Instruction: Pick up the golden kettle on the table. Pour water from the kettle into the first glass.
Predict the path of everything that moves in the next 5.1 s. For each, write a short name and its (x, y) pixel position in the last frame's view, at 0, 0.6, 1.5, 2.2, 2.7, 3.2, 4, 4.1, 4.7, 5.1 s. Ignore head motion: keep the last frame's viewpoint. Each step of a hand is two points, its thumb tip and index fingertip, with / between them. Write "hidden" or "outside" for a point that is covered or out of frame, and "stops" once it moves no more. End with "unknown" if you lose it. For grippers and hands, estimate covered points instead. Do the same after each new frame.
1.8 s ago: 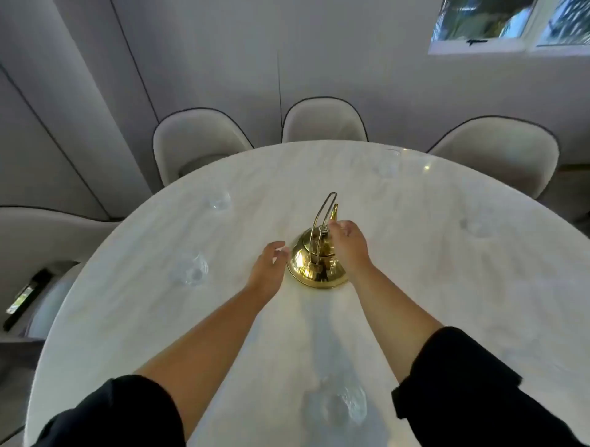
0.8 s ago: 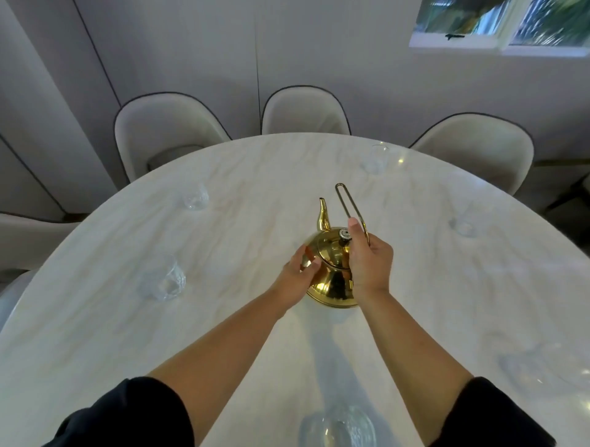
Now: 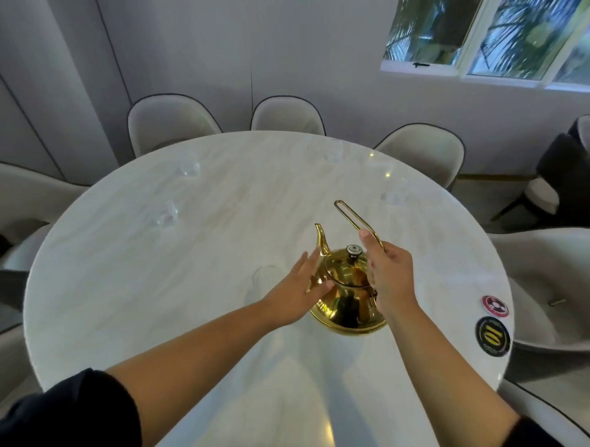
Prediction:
golden kettle: (350, 291) (331, 336) (315, 332) (318, 330) (319, 326) (323, 325) (319, 333) (318, 335) (321, 343) (393, 378)
left hand: (335, 278)/(322, 244) (319, 331)/(316, 290) (299, 327)/(305, 291) (301, 322)/(306, 288) (301, 317)/(306, 283) (302, 315)/(307, 283) (302, 322)/(308, 289) (301, 323)/(308, 291) (312, 342)/(319, 307) (379, 366)/(381, 327)
right hand: (362, 228)/(376, 264) (327, 267)/(348, 299) (294, 253)/(312, 280) (291, 249)/(306, 274) (288, 244)/(302, 268) (289, 244)/(306, 266) (296, 250)/(316, 277) (300, 253)/(322, 280) (338, 285)/(354, 325) (418, 317)/(444, 371)

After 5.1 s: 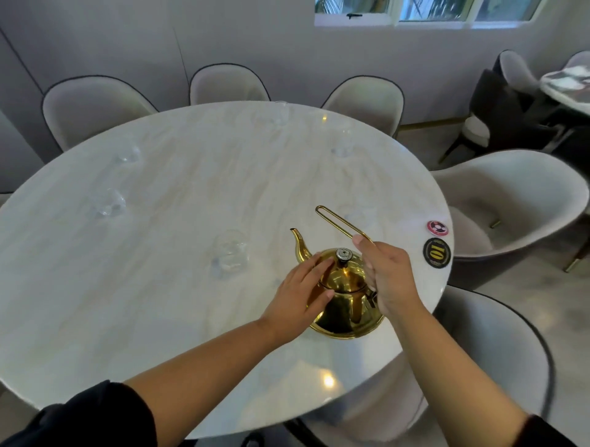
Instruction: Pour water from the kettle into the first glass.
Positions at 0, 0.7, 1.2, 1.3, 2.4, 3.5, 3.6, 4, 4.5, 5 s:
golden kettle: (344, 293) (521, 319) (510, 258) (506, 249) (459, 192) (456, 187) stops
left hand: (332, 288)/(331, 256) (497, 303)/(478, 266) (490, 252)/(473, 228) (486, 246)/(469, 222) (451, 194)/(425, 180) (448, 187)/(420, 178) (449, 187)/(420, 178) stops
right hand: (354, 235)/(376, 270) (531, 243)/(577, 287) (510, 204)/(551, 230) (504, 197)/(546, 221) (430, 150)/(452, 157) (418, 147)/(438, 154) (419, 147)/(439, 153) (419, 147)/(439, 154) (420, 146)/(435, 154) (418, 146)/(430, 156)

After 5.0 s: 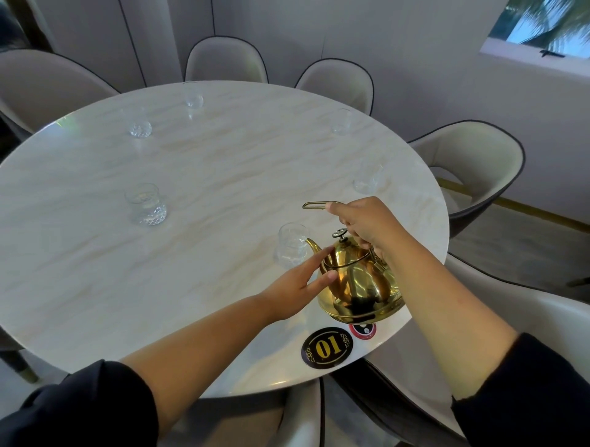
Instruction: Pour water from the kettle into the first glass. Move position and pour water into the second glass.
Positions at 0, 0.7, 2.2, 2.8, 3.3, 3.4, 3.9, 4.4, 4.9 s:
golden kettle: (357, 280) (357, 286) outside outside outside outside outside outside outside
left hand: (338, 270)/(335, 245) (341, 275)/(339, 249) outside outside outside outside outside outside outside
right hand: (327, 201)/(339, 222) (339, 208)/(357, 232) outside outside outside outside outside outside outside

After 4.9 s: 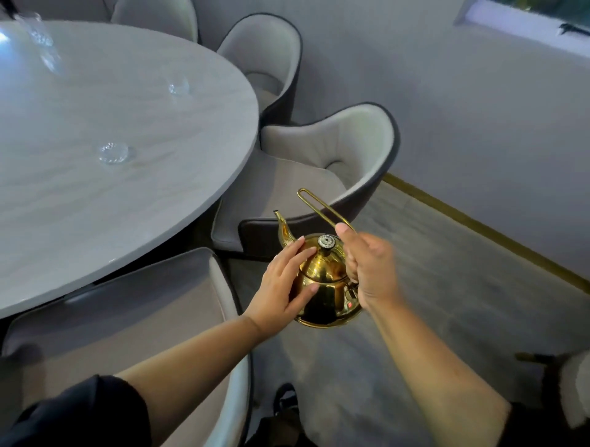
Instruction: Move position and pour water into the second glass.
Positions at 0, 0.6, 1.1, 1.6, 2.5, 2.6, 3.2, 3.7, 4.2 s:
golden kettle: (324, 281) (281, 186) (258, 130) (208, 104) (165, 89) (164, 90) (161, 85) stops
left hand: (318, 282)/(315, 245) (277, 191)/(266, 163) (251, 138)/(234, 123) (200, 114)/(183, 100) (161, 103)/(135, 86) (161, 102)/(134, 87) (156, 89)/(131, 85) stops
right hand: (338, 225)/(353, 263) (280, 134)/(300, 155) (238, 84)/(265, 93) (178, 57)/(207, 66) (108, 45)/(136, 52) (105, 46)/(133, 60) (95, 40)/(118, 62) (89, 42)/(119, 57) (89, 48)/(117, 58)

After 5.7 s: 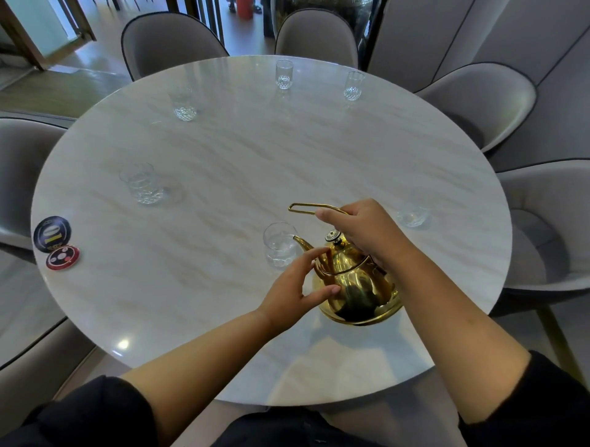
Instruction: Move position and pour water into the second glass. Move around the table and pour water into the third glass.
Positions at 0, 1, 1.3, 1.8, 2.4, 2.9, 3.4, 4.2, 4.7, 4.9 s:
golden kettle: (355, 281) (478, 443) outside outside outside outside outside outside outside (576, 203)
left hand: (341, 287)/(330, 248) (467, 429)/(465, 379) outside outside outside outside outside outside (586, 217)/(555, 208) (557, 207)/(527, 197)
right hand: (317, 207)/(341, 229) (544, 409)/outside outside unknown

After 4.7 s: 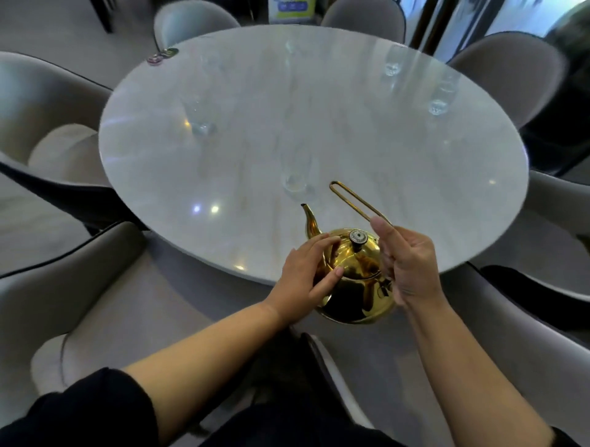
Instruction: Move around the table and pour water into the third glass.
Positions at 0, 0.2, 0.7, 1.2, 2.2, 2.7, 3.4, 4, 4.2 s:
golden kettle: (355, 277) (352, 243) (349, 191) (345, 176) (349, 174) (349, 174) (349, 169) stops
left hand: (343, 268)/(340, 238) (340, 238)/(338, 211) (337, 192)/(335, 163) (332, 178)/(331, 156) (334, 173)/(332, 155) (334, 171)/(332, 155) (333, 166)/(332, 151) (334, 162)/(334, 147) (333, 162)/(334, 147)
right hand: (373, 217)/(398, 256) (365, 181)/(389, 215) (350, 125)/(370, 151) (331, 112)/(350, 131) (321, 109)/(341, 128) (319, 109)/(341, 126) (314, 107)/(339, 121) stops

